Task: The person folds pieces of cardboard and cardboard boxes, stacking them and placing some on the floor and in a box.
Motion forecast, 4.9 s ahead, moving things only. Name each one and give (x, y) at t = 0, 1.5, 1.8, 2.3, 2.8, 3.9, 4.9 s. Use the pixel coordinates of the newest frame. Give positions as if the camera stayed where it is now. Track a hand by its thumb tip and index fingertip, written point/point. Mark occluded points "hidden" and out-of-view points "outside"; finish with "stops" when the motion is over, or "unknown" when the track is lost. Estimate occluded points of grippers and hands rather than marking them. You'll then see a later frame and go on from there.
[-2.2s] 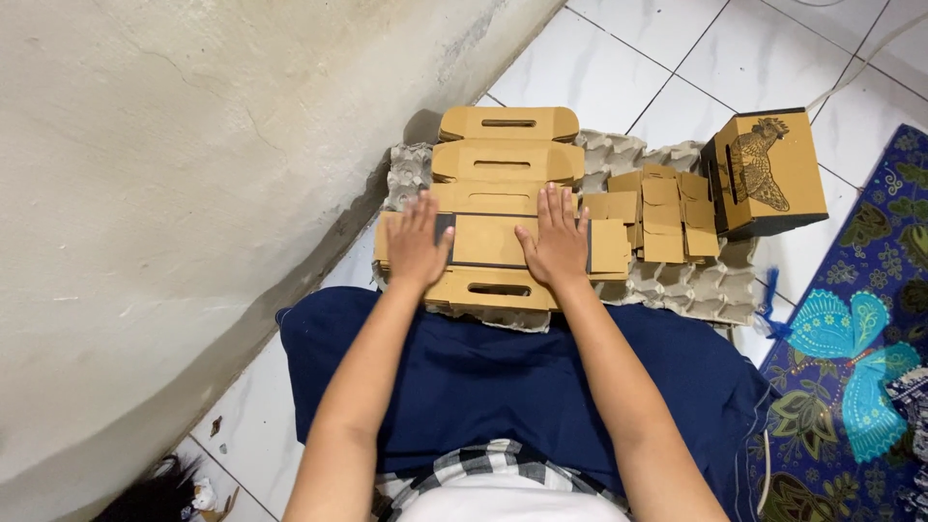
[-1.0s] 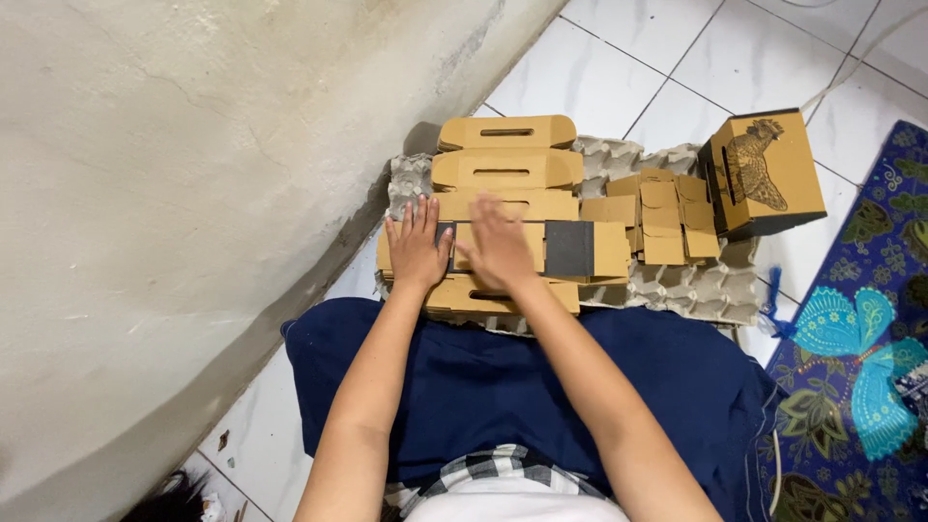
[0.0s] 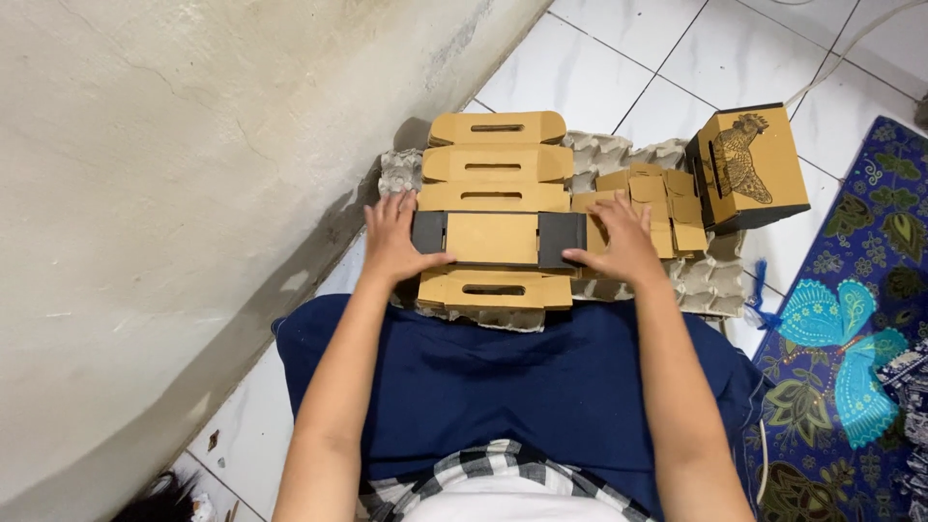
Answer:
brown cardboard box blank with rooster print: (493, 218) (496, 202) (497, 205) (498, 238) stops
left hand: (457, 265)/(413, 193) (491, 236)/(484, 213) (488, 238)/(482, 215) (507, 225)/(509, 216) (496, 240)/(494, 204) (536, 221)/(529, 193) (488, 261)/(446, 195)
right hand: (556, 256)/(584, 209) (541, 169)/(566, 122) (553, 169)/(562, 143) (565, 215)/(555, 219) (481, 219)/(484, 199) (519, 218)/(533, 186) (519, 229)/(566, 190)

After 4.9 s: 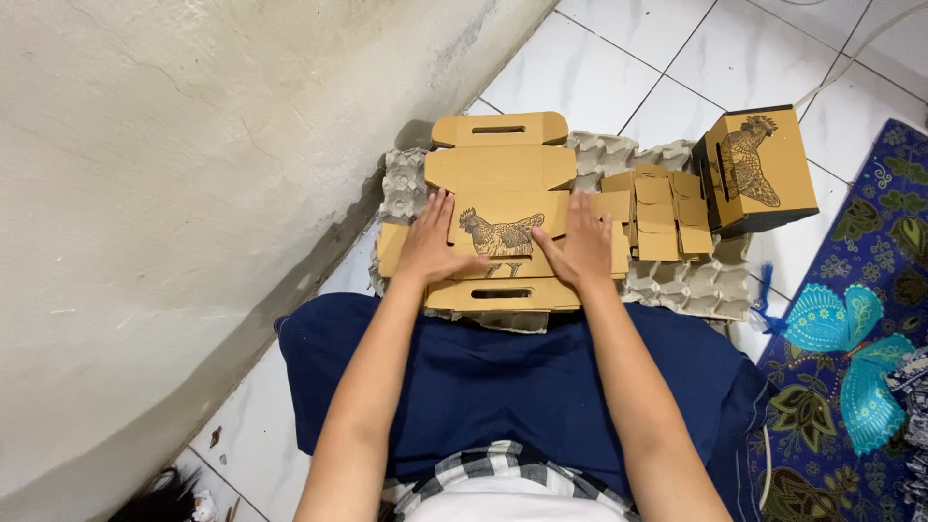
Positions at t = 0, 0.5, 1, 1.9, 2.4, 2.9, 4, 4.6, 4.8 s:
brown cardboard box blank with rooster print: (500, 241) (504, 236) (497, 217) (500, 221) (508, 204) (504, 240) (502, 279) stops
left hand: (493, 262)/(452, 195) (472, 259)/(445, 187) (450, 185)/(431, 161) (423, 176)/(431, 188) (459, 197)/(454, 196) (454, 211)/(417, 163) (479, 223)/(482, 200) (502, 230)/(503, 205) (467, 226)/(455, 198)
right hand: (524, 230)/(572, 192) (541, 262)/(575, 186) (572, 172)/(550, 154) (561, 152)/(549, 147) (578, 113)/(567, 95) (569, 177)/(554, 159) (495, 230)/(493, 204) (498, 230)/(514, 202) (509, 223)/(529, 199)

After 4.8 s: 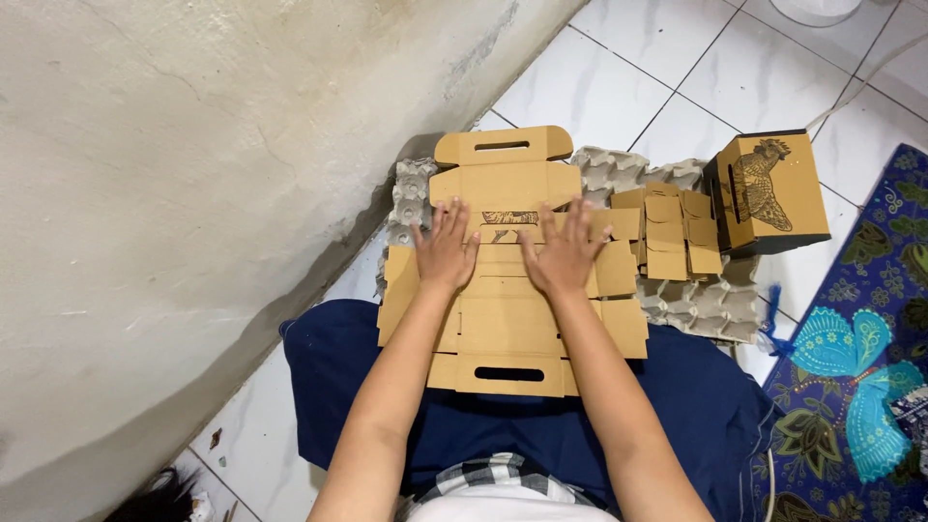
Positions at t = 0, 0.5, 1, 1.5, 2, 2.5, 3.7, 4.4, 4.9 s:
brown cardboard box blank with rooster print: (508, 287) (508, 285) (509, 283) (507, 287) (508, 285) (511, 281) (477, 210) (466, 216) (466, 218)
left hand: (479, 233)/(467, 205) (473, 233)/(461, 206) (476, 230)/(464, 203) (472, 235)/(459, 208) (471, 237)/(460, 207) (496, 245)/(463, 204) (387, 241)/(372, 244) (545, 248)/(530, 232) (536, 241)/(534, 228)
right hand: (521, 231)/(542, 208) (462, 259)/(478, 220) (488, 245)/(519, 191) (506, 237)/(535, 208) (446, 263)/(462, 218) (518, 240)/(549, 204) (555, 305)/(583, 230) (551, 239)/(565, 225) (537, 251)/(562, 227)

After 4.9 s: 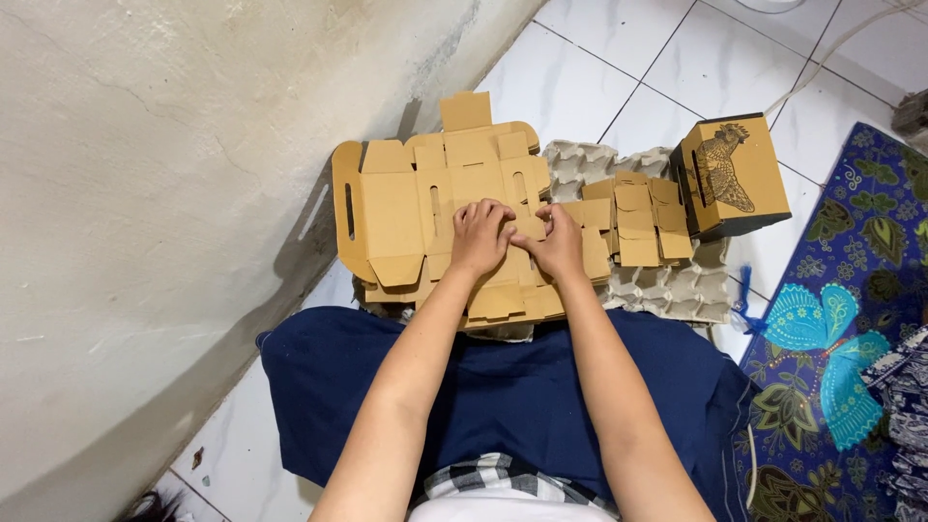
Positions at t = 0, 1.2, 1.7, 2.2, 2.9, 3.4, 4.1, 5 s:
brown cardboard box blank with rooster print: (442, 212) (431, 229) (426, 232) (431, 232) (431, 231) (433, 221) (439, 227) (440, 228)
left hand: (514, 230)/(511, 218) (517, 274)/(493, 225) (504, 236)/(492, 200) (506, 236)/(499, 206) (499, 240)/(495, 204) (490, 203)/(483, 180) (448, 305)/(465, 246) (472, 282)/(462, 237)
right hand: (515, 241)/(538, 215) (513, 173)/(523, 155) (494, 195)/(518, 183) (518, 198)/(544, 172) (489, 223)/(502, 194) (512, 291)/(479, 273) (513, 289)/(504, 269) (487, 281)/(508, 238)

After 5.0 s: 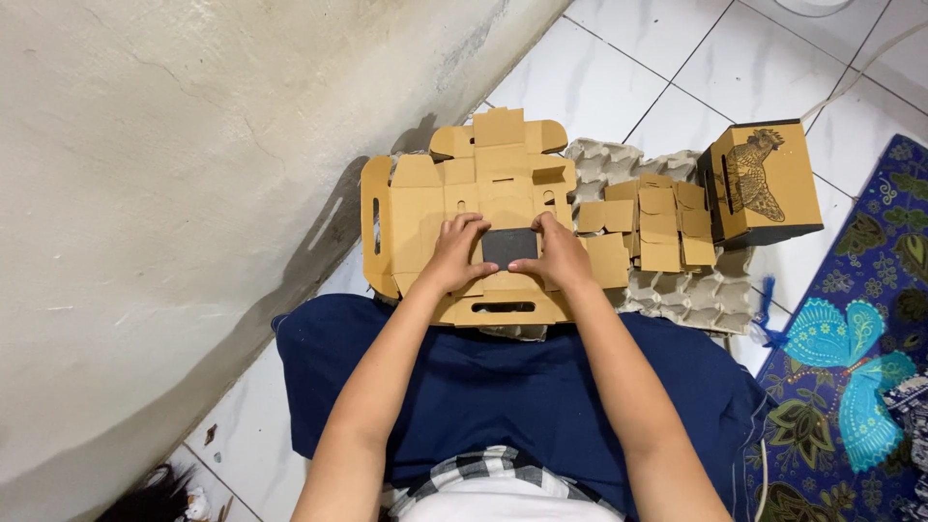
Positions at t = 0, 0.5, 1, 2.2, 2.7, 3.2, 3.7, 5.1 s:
brown cardboard box blank with rooster print: (467, 216) (468, 211) (465, 192) (472, 204) (475, 206) (477, 204) (484, 218) (653, 146)
left hand: (496, 272)/(488, 227) (487, 268)/(474, 207) (510, 253)/(495, 230) (510, 281)/(509, 265) (521, 283)/(512, 268) (525, 293)/(508, 269) (520, 269)/(530, 244) (527, 241)/(477, 167)
right hand: (512, 271)/(535, 230) (535, 253)/(551, 224) (526, 239)/(531, 225) (542, 277)/(541, 257) (536, 279)/(539, 259) (576, 224)/(592, 204) (606, 215)/(607, 200) (614, 209)/(616, 202)

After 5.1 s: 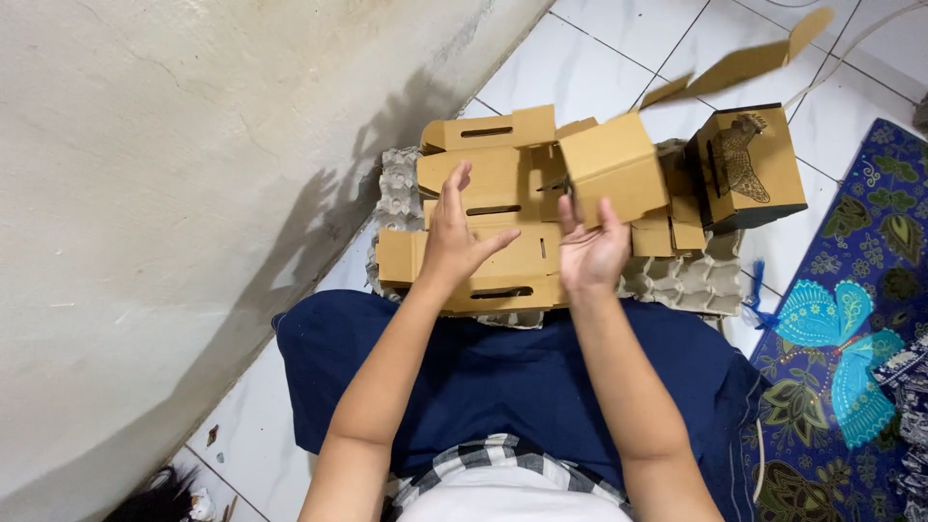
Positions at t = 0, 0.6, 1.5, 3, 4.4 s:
brown cardboard box blank with rooster print: (638, 138) (647, 134) (543, 210) (544, 207) (536, 170)
left hand: (517, 236)/(465, 163) (501, 151)/(495, 144) (452, 283)/(478, 252) (474, 249)/(461, 217) (486, 256)/(479, 227)
right hand: (602, 201)/(604, 194) (628, 213)/(642, 201) (528, 293)/(517, 246) (516, 254)/(538, 213) (522, 255)/(528, 208)

